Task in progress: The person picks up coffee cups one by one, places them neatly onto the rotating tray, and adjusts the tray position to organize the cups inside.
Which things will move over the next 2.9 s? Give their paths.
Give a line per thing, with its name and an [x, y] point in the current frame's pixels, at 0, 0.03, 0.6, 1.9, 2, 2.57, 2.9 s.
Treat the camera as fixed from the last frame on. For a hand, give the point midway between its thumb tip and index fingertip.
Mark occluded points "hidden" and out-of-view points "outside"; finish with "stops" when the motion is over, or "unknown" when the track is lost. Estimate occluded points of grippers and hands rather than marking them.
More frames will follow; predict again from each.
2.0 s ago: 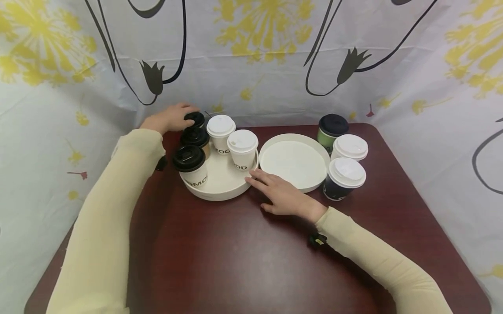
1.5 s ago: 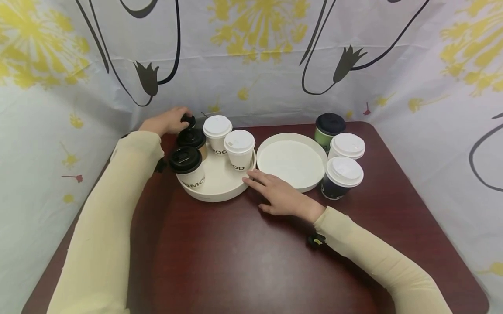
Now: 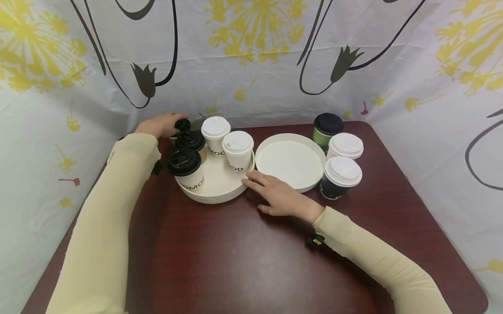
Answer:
green paper cup with black lid: [180, 129] [180, 129] [177, 131] [169, 130] [168, 127] [163, 118] [162, 115]
left hand: [187, 124] [187, 124] [187, 126] [178, 115] [177, 111] [166, 99] [160, 96]

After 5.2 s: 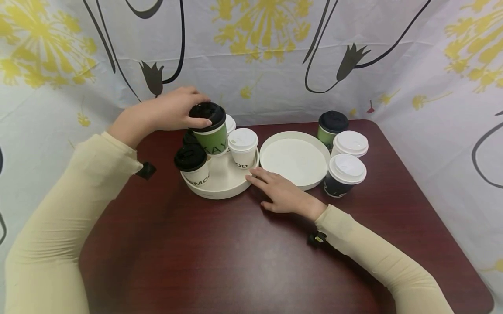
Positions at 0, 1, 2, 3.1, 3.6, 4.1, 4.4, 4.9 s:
green paper cup with black lid: [210, 128] [218, 150] [222, 165] [223, 171] stops
left hand: [215, 112] [224, 136] [230, 154] [231, 162] [230, 163] [229, 163] [229, 163] [233, 162]

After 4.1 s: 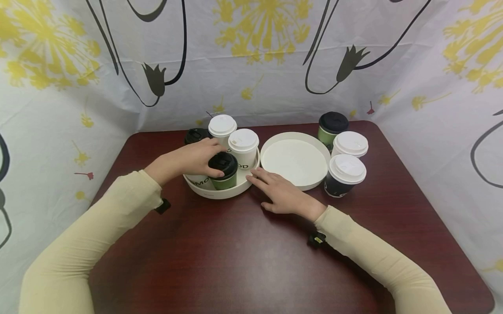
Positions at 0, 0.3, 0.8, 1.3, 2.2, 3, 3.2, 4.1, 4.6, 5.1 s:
left hand: [230, 163] [230, 163] [234, 162] [246, 171] [267, 189] [277, 188] stops
right hand: [259, 190] [259, 190] [259, 190] [263, 189] [297, 174] [346, 161] [348, 164] [350, 166] [352, 165] [353, 159]

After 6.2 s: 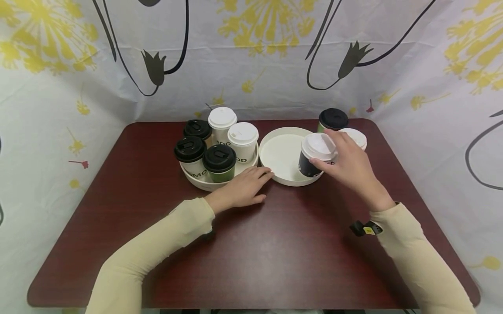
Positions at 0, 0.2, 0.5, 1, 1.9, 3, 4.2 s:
dark paper cup with white lid: [315, 155] [311, 154] [305, 153] [298, 153] [285, 152] [277, 153] [275, 147]
right hand: [322, 145] [318, 144] [312, 144] [303, 144] [289, 143] [281, 145] [317, 177]

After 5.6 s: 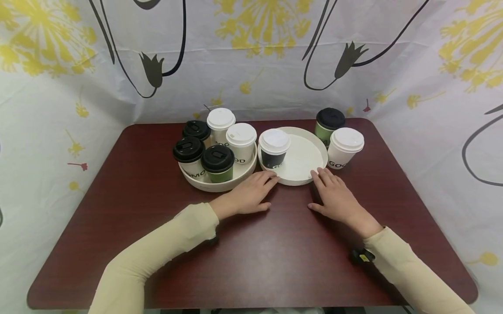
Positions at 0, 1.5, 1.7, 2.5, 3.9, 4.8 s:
left hand: [280, 191] [275, 187] [275, 186] stops
right hand: [316, 188] [319, 176] [325, 166] [349, 137] [354, 135] [345, 130]

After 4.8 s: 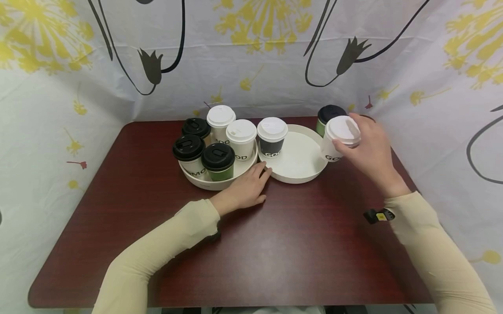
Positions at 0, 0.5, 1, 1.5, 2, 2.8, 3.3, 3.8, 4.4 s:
white paper cup with white lid: [339, 140] [321, 142] [308, 149] [300, 154] [297, 157] stops
right hand: [347, 128] [328, 131] [313, 139] [306, 145] [301, 148] [299, 148] [307, 146] [328, 152] [332, 163]

